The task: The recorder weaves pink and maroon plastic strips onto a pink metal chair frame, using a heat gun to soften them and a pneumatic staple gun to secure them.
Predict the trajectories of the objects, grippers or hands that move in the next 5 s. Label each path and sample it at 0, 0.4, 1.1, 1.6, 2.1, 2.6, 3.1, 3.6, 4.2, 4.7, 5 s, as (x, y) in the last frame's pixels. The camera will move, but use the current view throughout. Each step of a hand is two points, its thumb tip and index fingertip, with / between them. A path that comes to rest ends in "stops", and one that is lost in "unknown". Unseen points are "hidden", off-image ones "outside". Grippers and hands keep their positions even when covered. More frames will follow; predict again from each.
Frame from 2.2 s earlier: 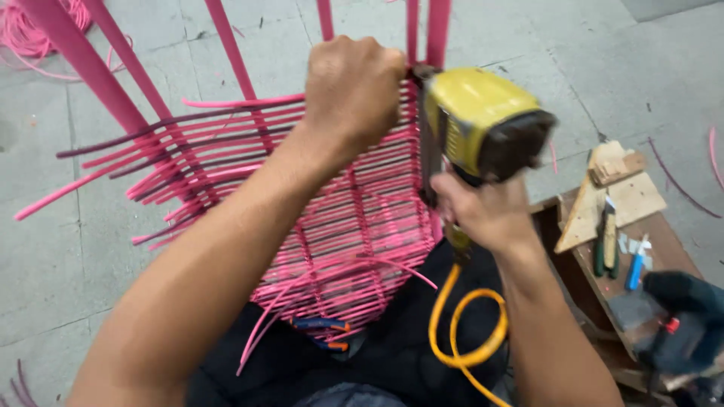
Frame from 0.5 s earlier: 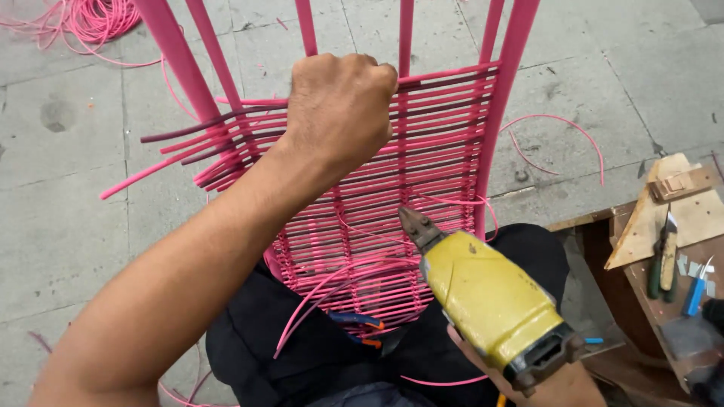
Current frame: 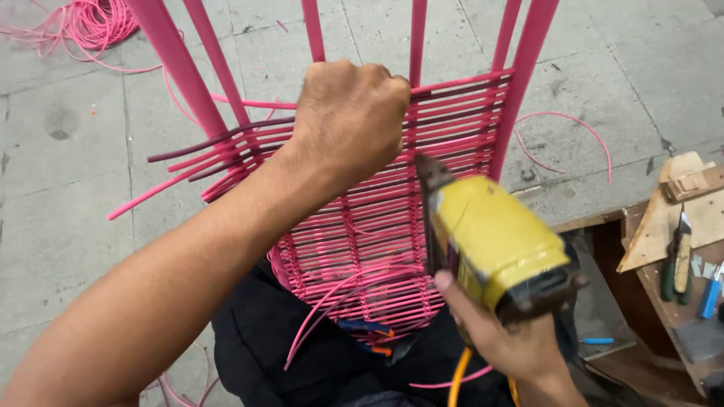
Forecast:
yellow pneumatic staple gun: (489, 243) (485, 187) (477, 182) (480, 185) (489, 183) (473, 221) (415, 322) (422, 350) (427, 348) stops
pink metal chair frame: (368, 187) (359, 193) (352, 194) (350, 197) (352, 197) (374, 187) (386, 179) (393, 177) (390, 181) (394, 186) (398, 183)
pink plastic strip: (368, 97) (356, 102) (354, 103) (350, 108) (351, 103) (370, 94) (389, 94) (389, 109) (384, 118) (384, 125) (366, 122)
left hand: (378, 114)/(382, 109) (377, 116)/(377, 118) (376, 115)/(373, 122) (375, 113)/(370, 123) (378, 115)/(377, 113) (387, 100)/(381, 100) (366, 102)/(373, 106) (363, 117)/(358, 111) (367, 134)/(350, 132) (345, 153)/(341, 146) (295, 136)/(284, 135)
right hand: (439, 278)/(454, 279) (430, 222)/(437, 227) (422, 217)/(431, 228) (423, 221)/(432, 232) (429, 221)/(436, 224) (449, 268)/(456, 233) (429, 364)/(419, 296) (430, 320)/(422, 288) (422, 115)/(423, 104) (426, 121)/(428, 112) (419, 126)/(420, 118)

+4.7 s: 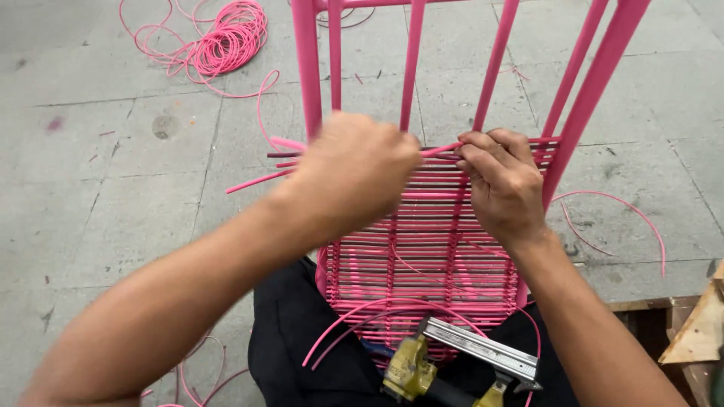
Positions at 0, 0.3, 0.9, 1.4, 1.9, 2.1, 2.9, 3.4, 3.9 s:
yellow pneumatic staple gun: (447, 367) (447, 367) (447, 367) (447, 367) (447, 367) (447, 367) (447, 367) (447, 367) (417, 354)
pink metal chair frame: (428, 201) (431, 199) (407, 191) (414, 190) (403, 201) (403, 190) (405, 184) stops
pink plastic strip: (428, 151) (414, 147) (413, 141) (402, 146) (396, 132) (404, 132) (395, 127) stops
left hand: (394, 166)/(392, 160) (359, 146)/(349, 146) (389, 155)/(396, 149) (360, 148)/(364, 145) (346, 124)/(349, 124) (368, 141)/(364, 144) (371, 126)/(370, 122) (351, 130)/(361, 129) (353, 129)/(361, 131)
right hand: (462, 156)/(465, 149) (456, 158)/(458, 152) (393, 158)/(405, 153) (404, 198)/(414, 193) (399, 175)/(396, 166) (395, 149)/(393, 140) (395, 203)/(406, 190) (389, 274)/(393, 260) (396, 390)/(404, 323)

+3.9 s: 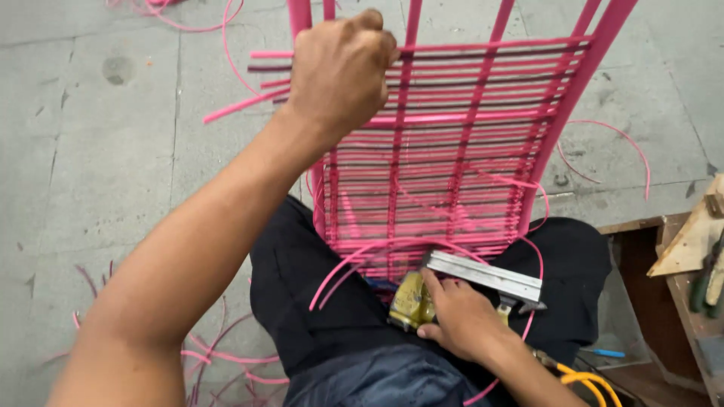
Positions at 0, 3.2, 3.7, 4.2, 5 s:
yellow pneumatic staple gun: (441, 296) (431, 292) stops
pink metal chair frame: (436, 119) hidden hidden (412, 121) (414, 114)
pink plastic strip: (419, 49) hidden hidden (393, 34) (395, 36)

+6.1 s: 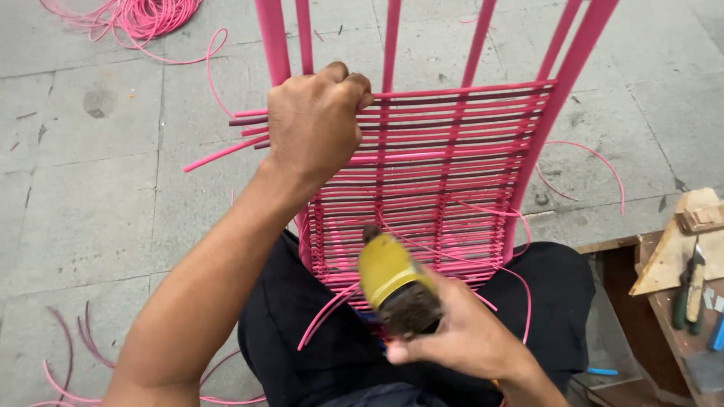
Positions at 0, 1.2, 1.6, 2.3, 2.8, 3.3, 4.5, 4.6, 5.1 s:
yellow pneumatic staple gun: (396, 285) (435, 192) (433, 189) (435, 188) (432, 187) (431, 181) (412, 321) (404, 316) (397, 322)
pink metal chair frame: (416, 156) (406, 154) (388, 157) (389, 156) (387, 156) (387, 152) (429, 167) (429, 164) (425, 162)
pink plastic strip: (394, 95) (395, 104) (393, 104) (394, 103) (394, 103) (395, 100) (412, 98) stops
left hand: (355, 95)/(364, 92) (351, 108)/(360, 105) (346, 110)/(361, 100) (349, 109)/(361, 101) (349, 105)/(360, 99) (351, 104)/(359, 100) (321, 103)/(325, 101) (302, 100)/(292, 99) (310, 104)/(278, 103)
right hand: (393, 357)/(381, 304) (398, 231)/(391, 217) (401, 232)/(386, 214) (393, 224)/(393, 221) (393, 222)/(391, 215) (392, 211)/(396, 209) (437, 353)/(415, 274) (432, 352)/(409, 275) (429, 352)/(403, 281)

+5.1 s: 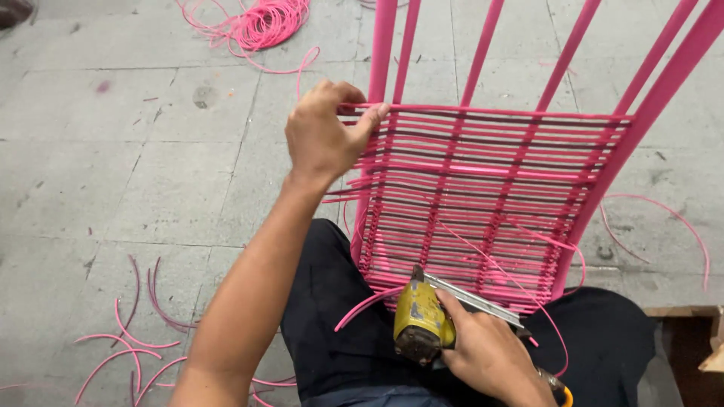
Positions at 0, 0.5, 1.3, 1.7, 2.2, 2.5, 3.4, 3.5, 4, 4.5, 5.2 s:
yellow pneumatic staple gun: (425, 317) (424, 315) (455, 358) (459, 351) (504, 331) stops
pink plastic strip: (475, 110) (479, 109) (495, 104) stops
pink plastic strip: (387, 292) (387, 292) (387, 292) (468, 285) (475, 360) (345, 352) (512, 132) (515, 131) (514, 133) (499, 138) (509, 122)
left hand: (386, 105)/(360, 102) (387, 104)/(353, 108) (401, 248)/(384, 249) (403, 284)/(395, 278) (317, 347)/(321, 336) (322, 333)/(345, 326) (560, 142)/(592, 123) (567, 141)/(591, 126) (562, 154)/(590, 135) (571, 156)/(589, 136) (570, 125)/(574, 115)
right hand: (452, 351)/(438, 281) (451, 352)/(438, 283) (456, 391)/(456, 331) (451, 382)/(460, 330) (460, 375)/(424, 322) (694, 374)/(699, 386) (589, 158)/(570, 150) (593, 160)/(567, 155) (578, 153)/(582, 137) (576, 158)/(581, 148) (578, 158)/(585, 149)

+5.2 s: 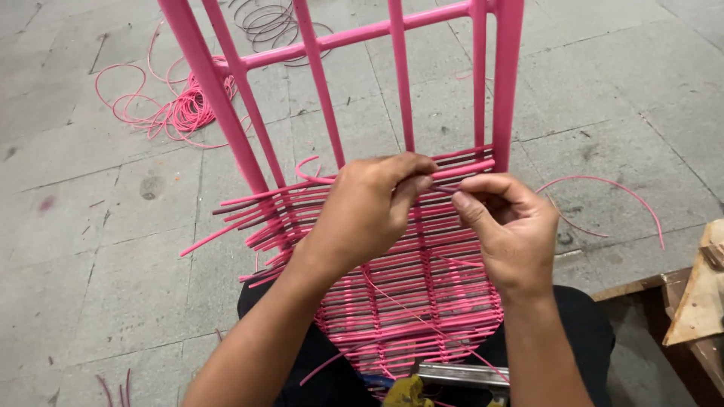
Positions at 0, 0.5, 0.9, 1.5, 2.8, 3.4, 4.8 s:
pink metal chair frame: (385, 220) (385, 220) (385, 220) (385, 220) (381, 209) (379, 206) (384, 217)
pink plastic strip: (379, 181) (377, 192) (379, 196) (372, 189) (382, 170) (377, 173) (384, 166)
left hand: (427, 178)/(432, 165) (435, 190)/(437, 172) (432, 191)/(430, 173) (421, 192)/(425, 179) (459, 153)/(461, 155) (463, 155)/(463, 153) (457, 157)/(465, 160)
right hand: (461, 195)/(465, 183) (462, 183)/(471, 167) (460, 178)/(463, 170) (477, 178)/(474, 164) (527, 152)/(529, 145) (490, 147)/(500, 132) outside/(436, 387)

